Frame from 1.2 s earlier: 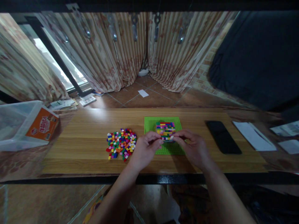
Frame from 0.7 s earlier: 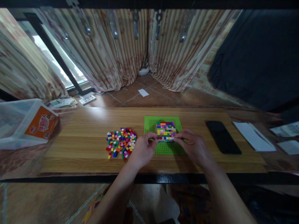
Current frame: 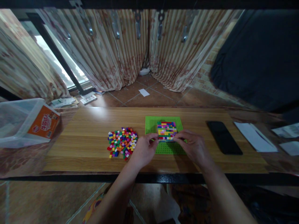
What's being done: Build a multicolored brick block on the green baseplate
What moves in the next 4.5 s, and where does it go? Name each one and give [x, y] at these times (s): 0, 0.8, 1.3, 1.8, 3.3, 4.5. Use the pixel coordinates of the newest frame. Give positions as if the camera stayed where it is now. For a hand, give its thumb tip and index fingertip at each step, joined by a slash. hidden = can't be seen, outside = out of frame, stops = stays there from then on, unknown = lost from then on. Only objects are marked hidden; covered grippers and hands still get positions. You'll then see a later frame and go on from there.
left hand: [158, 142]/[163, 140] [121, 123]/[121, 121] [105, 125]/[106, 123] [105, 126]/[106, 124] [122, 132]/[125, 131] [148, 135]/[147, 138]
right hand: [174, 138]/[173, 141] [145, 149]/[143, 143] [126, 159]/[125, 154] [132, 144]/[128, 143] [132, 143]/[131, 144] [178, 133]/[177, 132]

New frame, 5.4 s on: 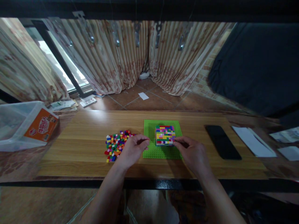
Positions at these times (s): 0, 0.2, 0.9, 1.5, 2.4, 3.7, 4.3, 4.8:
small orange brick: hidden hidden hidden hidden [157, 145] [175, 141] [174, 140] hidden
left hand: [152, 142]/[152, 143] [152, 142]/[152, 145] [151, 142]/[151, 144] [153, 144]/[154, 144] [159, 147]/[159, 142] [158, 147]/[160, 144] stops
right hand: [174, 141]/[174, 142] [174, 141]/[174, 141] [174, 141]/[177, 141] [173, 140]/[177, 140] [157, 147]/[155, 146] [175, 142]/[175, 140] [174, 139]/[175, 140] [179, 135]/[179, 139]

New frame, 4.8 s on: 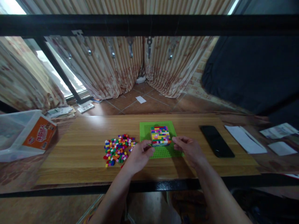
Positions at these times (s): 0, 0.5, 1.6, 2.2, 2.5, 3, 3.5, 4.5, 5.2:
green baseplate with multicolored brick block: [158, 139] [158, 139] [158, 139] [158, 139] [158, 139] [162, 136] [165, 136] [171, 135] [168, 142]
left hand: [155, 149]/[157, 147] [155, 148]/[154, 143] [155, 146]/[153, 142] [155, 146]/[153, 142] [155, 145]/[153, 142] [163, 150]/[164, 149] [161, 150]/[161, 146] [154, 146]/[154, 137] [143, 140]/[143, 134]
right hand: [174, 137]/[175, 140] [205, 137]/[227, 136] [206, 136]/[222, 136] [219, 143]/[224, 140] [230, 133]/[237, 136] [162, 143]/[172, 128] [169, 141]/[173, 125] [170, 138]/[175, 125] [170, 148]/[166, 130]

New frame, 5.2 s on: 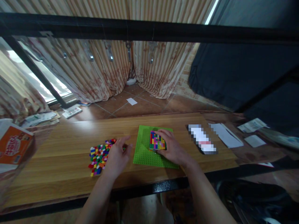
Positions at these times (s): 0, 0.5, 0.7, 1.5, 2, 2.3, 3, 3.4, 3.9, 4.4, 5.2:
green baseplate with multicolored brick block: [156, 144] [147, 150] stops
small white brick: hidden hidden hidden hidden [145, 138] [139, 139] [139, 137] hidden hidden hidden hidden
left hand: [130, 145]/[130, 138] [110, 150]/[117, 146] [116, 152]/[124, 150] [122, 150]/[125, 150] [136, 144]/[139, 142] [140, 141]/[141, 140] [136, 141]/[136, 131] [136, 142]/[135, 130] [135, 143]/[135, 132] [112, 146]/[118, 142] [111, 147]/[115, 146]
right hand: [158, 150]/[153, 132] [149, 153]/[143, 137] [149, 153]/[142, 138] [150, 154]/[144, 139] [148, 139]/[145, 138] [140, 139]/[137, 138] [140, 135]/[139, 138] [139, 136]/[138, 139] [140, 136]/[138, 139] [144, 134]/[143, 134] [145, 134]/[144, 135]

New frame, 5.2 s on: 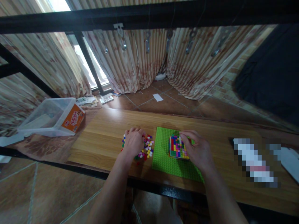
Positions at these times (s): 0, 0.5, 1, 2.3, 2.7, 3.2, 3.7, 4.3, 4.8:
small pink brick: hidden hidden hidden [169, 138] [173, 138] [185, 134] [175, 136] stops
left hand: [142, 138]/[145, 138] [146, 139]/[147, 141] [145, 141]/[148, 142] [171, 141]/[171, 140] [177, 140]/[176, 144] [175, 140]/[175, 144] [168, 134]/[167, 135] [170, 135]/[170, 136] [170, 136]/[171, 136]
right hand: [182, 135]/[179, 136] [183, 136]/[179, 136] [183, 136]/[179, 136] [173, 139]/[168, 137] [176, 138]/[173, 139] [185, 135]/[183, 136] [177, 134]/[174, 135] stops

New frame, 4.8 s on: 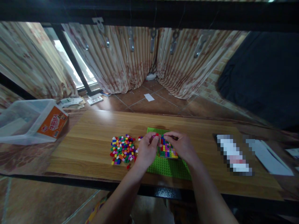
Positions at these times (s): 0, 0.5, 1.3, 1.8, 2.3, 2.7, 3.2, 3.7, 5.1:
small red brick: hidden [160, 135] [173, 132] [166, 135] [165, 136] [165, 136] hidden hidden hidden
small orange brick: hidden hidden hidden hidden hidden hidden [157, 136] [161, 138] [167, 136]
left hand: [159, 136]/[160, 137] [163, 139]/[164, 141] [160, 138]/[160, 139] [155, 136]/[156, 137] [156, 137]/[156, 138] [157, 138]/[158, 139] [158, 138]/[159, 139] [165, 139]/[164, 146] [156, 144]/[160, 138]
right hand: [165, 136]/[163, 136] [163, 136]/[160, 135] [173, 134]/[171, 134] [168, 135]/[165, 136] [166, 135]/[164, 137] [166, 135]/[164, 136] [169, 135]/[165, 133] [164, 139]/[159, 138] [169, 136]/[165, 137]

